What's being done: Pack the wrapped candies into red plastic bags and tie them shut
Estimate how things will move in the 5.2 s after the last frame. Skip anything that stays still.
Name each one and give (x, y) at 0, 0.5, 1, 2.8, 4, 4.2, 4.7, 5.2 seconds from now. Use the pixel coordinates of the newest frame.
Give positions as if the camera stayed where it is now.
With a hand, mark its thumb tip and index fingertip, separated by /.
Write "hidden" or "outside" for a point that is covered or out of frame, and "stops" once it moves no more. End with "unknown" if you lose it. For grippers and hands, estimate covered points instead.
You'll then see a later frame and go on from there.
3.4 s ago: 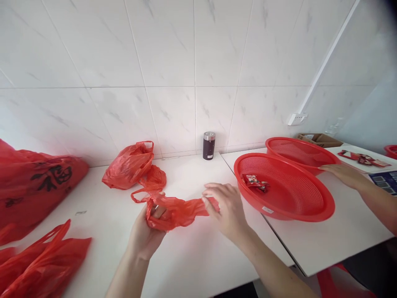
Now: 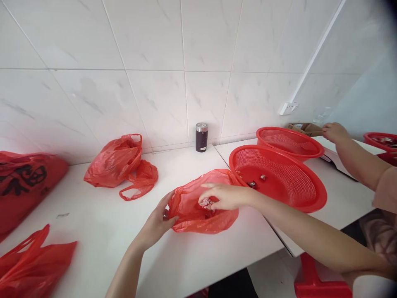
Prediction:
red plastic bag: (202, 203) (201, 207) (201, 207) (201, 216) (201, 218) (203, 219) (196, 219) (198, 220)
small red wrapped candies: (257, 181) (251, 179) (247, 178) (190, 220) stops
red plastic colander with white label: (277, 178) (277, 178) (277, 178) (277, 178) (277, 178) (277, 178) (276, 176) (267, 180)
left hand: (177, 214)/(175, 191) (161, 240)/(156, 219) (161, 240)/(157, 221) (168, 238)/(161, 221) (167, 242)/(167, 232) (166, 233)/(169, 235) (158, 231)/(161, 233) (158, 234)/(163, 232)

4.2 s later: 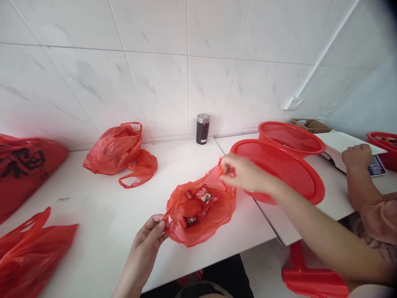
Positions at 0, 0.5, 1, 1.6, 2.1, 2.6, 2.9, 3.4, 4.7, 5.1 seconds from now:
red plastic bag: (201, 209) (194, 208) (196, 209) (190, 204) (181, 198) (178, 215) (179, 210) (178, 207) (163, 216) (165, 217)
handful of wrapped candies: (203, 199) (203, 199) (203, 199) (203, 199) (191, 197) (186, 203) (184, 205) (191, 199) hidden hidden
red plastic colander with white label: (277, 171) (276, 170) (269, 174) stops
left hand: (164, 220)/(168, 222) (157, 218)/(159, 220) (157, 220)/(162, 219) (141, 195)/(140, 191) (130, 181)/(131, 168) (150, 210)/(151, 193) (152, 210)/(155, 194) (141, 207)/(143, 193) (158, 186)/(164, 153) (160, 166)/(163, 179)
right hand: (223, 177)/(226, 175) (242, 191)/(239, 177) (243, 195)/(234, 185) (227, 182)/(220, 178) (224, 159)/(218, 158) unknown

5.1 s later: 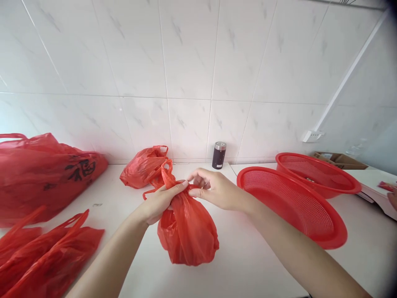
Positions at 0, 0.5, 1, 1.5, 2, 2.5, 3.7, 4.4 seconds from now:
red plastic bag: (187, 228) (181, 225) (192, 233) (180, 228) (180, 229) (183, 226) (181, 222) (186, 221)
left hand: (188, 182)/(188, 194) (186, 202)/(185, 205) (177, 206)/(189, 207) (145, 214)/(155, 224) (172, 223)/(173, 210) (167, 213)/(167, 227) (154, 214)/(153, 229) (180, 212)/(183, 208)
right hand: (190, 190)/(189, 183) (192, 203)/(189, 203) (190, 200)/(184, 202) (204, 199)/(202, 203) (189, 212)/(189, 207) (196, 201)/(196, 205) (212, 192)/(210, 197) (213, 191)/(214, 191)

